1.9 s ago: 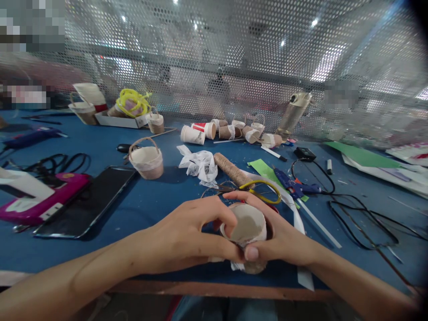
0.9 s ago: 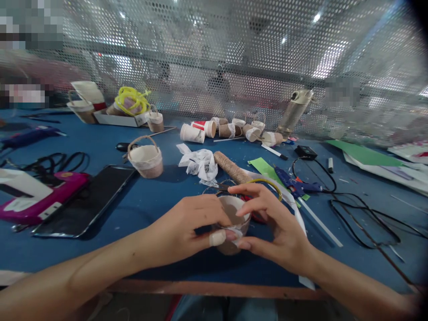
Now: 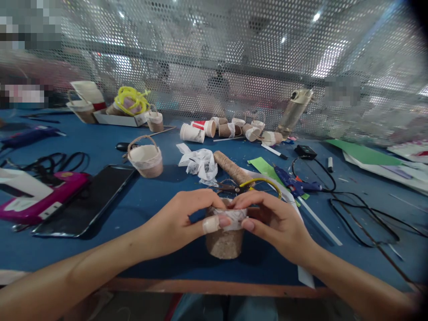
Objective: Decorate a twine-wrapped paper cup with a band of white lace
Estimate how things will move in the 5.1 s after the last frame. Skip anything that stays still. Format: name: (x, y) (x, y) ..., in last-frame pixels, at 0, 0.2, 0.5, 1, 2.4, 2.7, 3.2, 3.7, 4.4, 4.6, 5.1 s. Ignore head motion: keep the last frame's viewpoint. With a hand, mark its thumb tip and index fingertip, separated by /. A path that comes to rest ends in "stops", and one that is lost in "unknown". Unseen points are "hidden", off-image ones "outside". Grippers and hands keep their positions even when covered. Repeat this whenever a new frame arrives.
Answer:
twine-wrapped paper cup with white lace band: (225, 234) (227, 232) (229, 229) stops
left hand: (230, 222)/(221, 228) (230, 216)/(216, 226) (230, 210)/(218, 220) (232, 213)/(215, 225) (228, 204)/(221, 220) (230, 212)/(223, 227) (230, 213)/(226, 229) (231, 211)/(226, 225) (228, 207)/(222, 226) (226, 202)/(226, 219) (237, 215)/(229, 224)
right hand: (241, 226)/(238, 215) (245, 218)/(242, 208) (242, 226)/(243, 217) (248, 219)/(239, 218) (251, 214)/(243, 203) (248, 217)/(241, 209) (248, 216)/(241, 213) (249, 211)/(250, 218) (239, 219)/(234, 216) (237, 223)/(230, 211) (233, 232)/(224, 212)

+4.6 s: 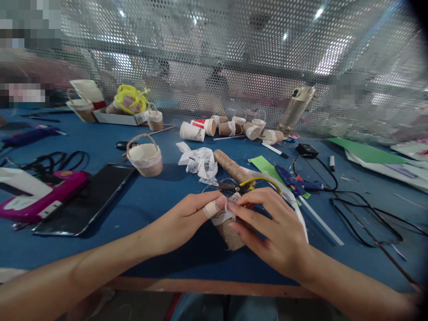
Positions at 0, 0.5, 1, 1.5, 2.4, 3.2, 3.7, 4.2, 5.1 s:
twine-wrapped paper cup with white lace band: (231, 226) (230, 227) (234, 231) (231, 234) (236, 248) (227, 239) (226, 235) (226, 231) (220, 215)
blue hot glue gun with orange trigger: (293, 181) (293, 181) (293, 181) (293, 181) (293, 181) (293, 181) (294, 183) (308, 175) (289, 230)
left hand: (225, 201)/(226, 218) (236, 214)/(229, 224) (236, 226)/(232, 234) (229, 218)/(233, 228) (232, 224)/(229, 230) (227, 219)/(218, 229) (225, 215)/(215, 224) (225, 210)/(217, 220) (213, 195)/(213, 208)
right hand: (236, 223)/(229, 210) (232, 232)/(223, 212) (243, 216)/(234, 204) (235, 222)/(241, 221) (241, 218)/(252, 235) (284, 175)/(274, 173) (303, 191)/(293, 180) (307, 182)/(309, 176) (273, 206)/(285, 221)

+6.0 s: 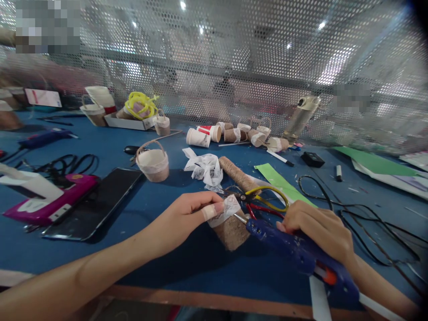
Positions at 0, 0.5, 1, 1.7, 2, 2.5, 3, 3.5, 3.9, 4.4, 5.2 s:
blue hot glue gun with orange trigger: (302, 255) (293, 257) (295, 256) (298, 256) (297, 259) (296, 258) (297, 259) (303, 256) (296, 257) (297, 257) (295, 254)

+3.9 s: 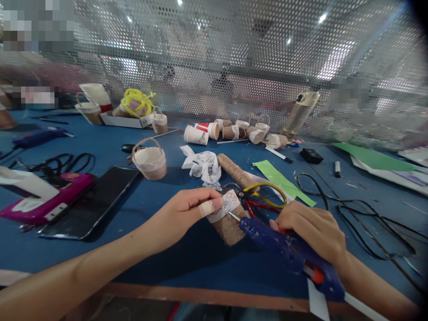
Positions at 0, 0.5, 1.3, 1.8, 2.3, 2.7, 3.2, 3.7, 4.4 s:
twine-wrapped paper cup with white lace band: (228, 218) (228, 219) (229, 221) (228, 221) (228, 221) (227, 222) (228, 223) (229, 224) (231, 231)
blue hot glue gun with orange trigger: (293, 252) (294, 253) (292, 250) (290, 257) (291, 256) (292, 255) (291, 250) (298, 240) (301, 233)
left hand: (224, 200)/(222, 214) (224, 201)/(221, 216) (224, 202)/(222, 216) (224, 201)/(221, 216) (224, 203)/(221, 217) (224, 202)/(221, 217) (222, 202)/(219, 216) (222, 204)/(221, 217) (236, 240)/(226, 221)
right hand: (275, 219)/(286, 236) (276, 220)/(285, 237) (275, 219)/(285, 236) (277, 222)/(285, 239) (276, 221)/(284, 238) (277, 221)/(286, 239) (277, 219)/(288, 237) (280, 214)/(291, 229) (281, 220)/(291, 225)

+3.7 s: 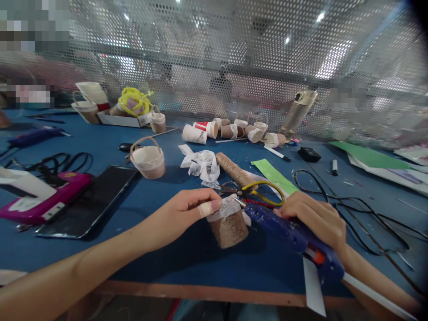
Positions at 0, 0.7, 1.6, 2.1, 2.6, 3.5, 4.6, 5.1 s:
twine-wrapped paper cup with white lace band: (227, 222) (229, 229) (239, 212) (236, 220) (228, 221) (221, 206) (218, 200) (217, 198)
blue hot glue gun with orange trigger: (294, 236) (297, 230) (296, 222) (300, 219) (292, 230) (307, 242) hidden hidden
left hand: (220, 202)/(219, 215) (234, 237)/(224, 219) (240, 233)/(238, 192) (233, 240)/(243, 201) (238, 234)/(240, 204) (230, 209)/(227, 189) (230, 209)/(226, 186) (230, 208)/(224, 184)
right hand: (277, 212)/(288, 226) (279, 217)/(287, 222) (262, 231)/(272, 222) (263, 226)/(277, 223) (260, 234)/(273, 231) (280, 234)/(293, 238) unknown

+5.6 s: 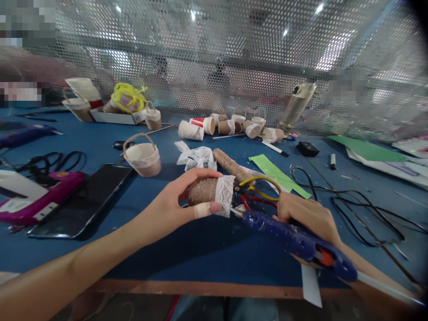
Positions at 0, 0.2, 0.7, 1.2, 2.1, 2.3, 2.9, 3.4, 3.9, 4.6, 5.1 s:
twine-wrapped paper cup with white lace band: (211, 194) (210, 193) (210, 189) (209, 189) (210, 193) (211, 193) (210, 193) (212, 195) (231, 230) (234, 237) (232, 234)
blue hot glue gun with orange trigger: (298, 243) (295, 240) (288, 240) (288, 240) (290, 236) (287, 238) (288, 240) (296, 232) (284, 223) (286, 225) (283, 227)
left hand: (225, 204)/(219, 180) (225, 202)/(218, 180) (223, 199)/(216, 177) (222, 198)/(215, 177) (223, 199)/(217, 180) (224, 201)/(218, 181) (223, 200)/(218, 179) (224, 201)/(220, 181) (241, 251)/(244, 213) (238, 259)/(244, 217) (239, 266)/(244, 207)
right hand: (276, 211)/(285, 231) (275, 211)/(289, 231) (276, 217)/(279, 229) (274, 212)/(281, 228) (278, 213)/(284, 226) (276, 214)/(280, 226) (274, 214)/(282, 229) (282, 210)/(286, 221) (263, 220)/(268, 217) (263, 226)/(267, 223) (261, 222)/(267, 222)

